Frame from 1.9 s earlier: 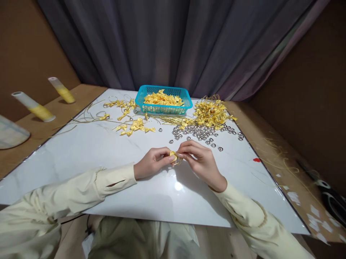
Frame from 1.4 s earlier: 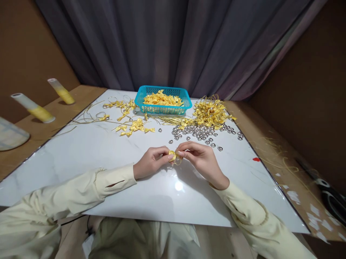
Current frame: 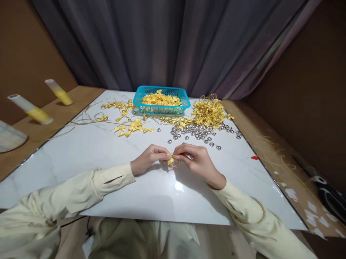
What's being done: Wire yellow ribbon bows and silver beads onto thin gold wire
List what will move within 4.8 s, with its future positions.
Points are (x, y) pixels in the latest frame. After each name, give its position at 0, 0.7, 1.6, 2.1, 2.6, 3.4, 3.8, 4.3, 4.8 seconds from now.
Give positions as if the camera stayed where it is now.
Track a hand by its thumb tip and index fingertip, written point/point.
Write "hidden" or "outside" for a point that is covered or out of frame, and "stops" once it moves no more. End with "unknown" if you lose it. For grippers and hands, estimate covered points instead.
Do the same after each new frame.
yellow ribbon bow: (171, 160) (170, 160) (171, 160) (173, 152) (172, 152) (172, 152) (172, 151) (171, 151) (170, 149)
thin gold wire: (175, 165) (175, 165) (176, 164) (178, 156) (175, 158) (175, 158) (175, 157) (174, 156) (172, 155)
left hand: (172, 157)/(172, 165) (171, 156)/(171, 165) (172, 158)/(174, 165) (171, 153)/(173, 160) (170, 152)/(173, 158) (172, 153)/(173, 158) (171, 152)/(173, 158) (171, 151)/(171, 157) (169, 148)/(170, 154)
right hand: (176, 155)/(175, 160) (177, 156)/(174, 161) (176, 155)/(174, 160) (184, 150)/(185, 152) (178, 156)/(175, 160) (176, 156)/(176, 162) (176, 157)/(177, 163) (174, 154)/(175, 160) (176, 153)/(175, 158)

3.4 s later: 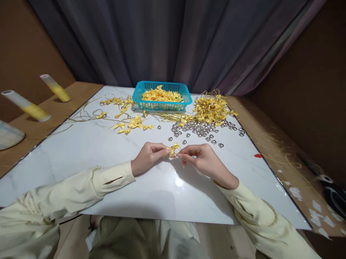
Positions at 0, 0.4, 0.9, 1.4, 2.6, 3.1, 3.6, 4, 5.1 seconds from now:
yellow ribbon bow: (173, 150) (173, 149) (172, 149) (171, 147) (173, 149) (172, 146) (173, 149) (173, 149) (177, 171)
left hand: (173, 151)/(174, 156) (172, 151)/(174, 156) (171, 149)/(171, 155) (169, 146)/(170, 152) (173, 149)/(173, 155) (171, 146)/(171, 152) (173, 150)/(172, 157) (173, 150)/(171, 157) (177, 172)/(172, 178)
right hand: (177, 154)/(177, 160) (177, 155)/(178, 161) (175, 152)/(175, 158) (177, 152)/(176, 157) (184, 157)/(179, 160) (178, 154)/(176, 158) (179, 155)/(176, 163) (181, 153)/(173, 157) (186, 141)/(196, 127)

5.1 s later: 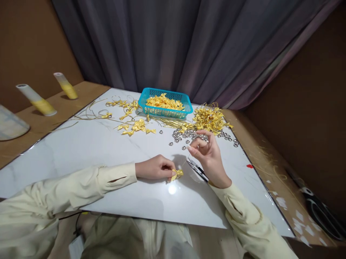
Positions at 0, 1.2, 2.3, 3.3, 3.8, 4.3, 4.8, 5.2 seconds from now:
yellow ribbon bow: (177, 174) (176, 168) (175, 164) (176, 167) (176, 166) (176, 165) (173, 160) (170, 149)
left hand: (177, 175)/(172, 180) (177, 167)/(173, 172) (176, 170)/(172, 169) (177, 171)/(173, 172) (178, 167)/(175, 171) (177, 167)/(172, 170) (172, 162)/(169, 165) (169, 148)/(165, 153)
right hand: (189, 146)/(198, 134) (178, 170)/(177, 171) (178, 165)/(178, 165) (178, 167)/(177, 167) (178, 165)/(179, 167) (178, 152)/(181, 170) (174, 152)/(180, 163) (166, 140)/(166, 147)

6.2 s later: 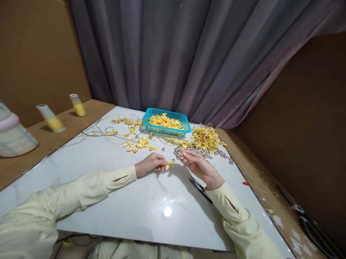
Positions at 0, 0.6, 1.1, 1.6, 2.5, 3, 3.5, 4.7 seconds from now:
yellow ribbon bow: (169, 164) (169, 155) (171, 158) stops
right hand: (183, 155)/(182, 153) (170, 164)/(166, 164) (171, 166)/(166, 168) (169, 166)/(166, 170) (172, 167)/(171, 161) (171, 166)/(170, 172) (170, 166)/(171, 175) (176, 164)/(173, 166)

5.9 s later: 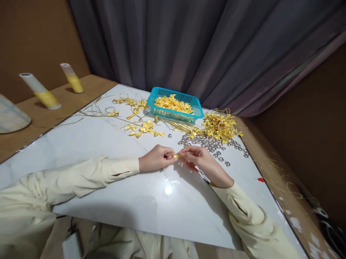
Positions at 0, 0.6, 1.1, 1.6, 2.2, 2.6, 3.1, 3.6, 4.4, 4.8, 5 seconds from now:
yellow ribbon bow: (176, 155) (177, 155) (177, 158) (178, 156) (177, 153) (177, 151) (179, 150) (179, 151) (178, 148) stops
thin gold wire: (177, 163) (176, 163) hidden hidden (177, 161) (175, 158) (176, 158) (174, 159) (176, 155) stops
left hand: (176, 160)/(175, 164) (174, 160)/(174, 163) (174, 163)/(173, 167) (177, 160)/(174, 164) (178, 157)/(174, 160) (179, 155)/(173, 159) (180, 153)/(176, 158) (178, 151)/(173, 158) (182, 150)/(173, 153) stops
right hand: (180, 153)/(180, 157) (177, 161)/(178, 166) (181, 155)/(180, 159) (186, 157)/(184, 159) (180, 164)/(181, 165) (178, 160)/(180, 171) (177, 159)/(182, 171) (177, 159)/(183, 171) (173, 158)/(177, 166) (173, 155)/(177, 159) (178, 158)/(188, 152)

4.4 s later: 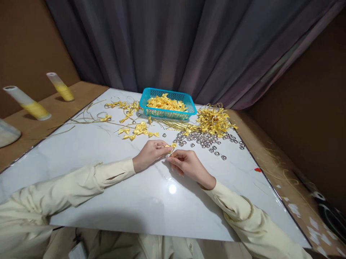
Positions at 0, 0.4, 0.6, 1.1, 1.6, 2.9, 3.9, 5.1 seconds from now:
yellow ribbon bow: (171, 147) (170, 146) (170, 145) (172, 152) (175, 161) (176, 168) (174, 169) (176, 164)
thin gold wire: (170, 154) (168, 154) (168, 154) (169, 163) (172, 170) (186, 154) hidden (168, 174)
left hand: (175, 148)/(168, 152) (175, 148)/(167, 152) (174, 148)/(166, 151) (175, 156)/(168, 160) (177, 165)/(172, 166) (177, 171)/(170, 172) (176, 171)/(170, 173) (178, 165)/(171, 167)
right hand: (168, 157)/(172, 165) (167, 155)/(172, 158) (171, 156)/(182, 150) (171, 155)/(181, 149) (175, 151)/(180, 139) (194, 138)/(201, 131) (184, 166)/(174, 168) (187, 164)/(183, 167)

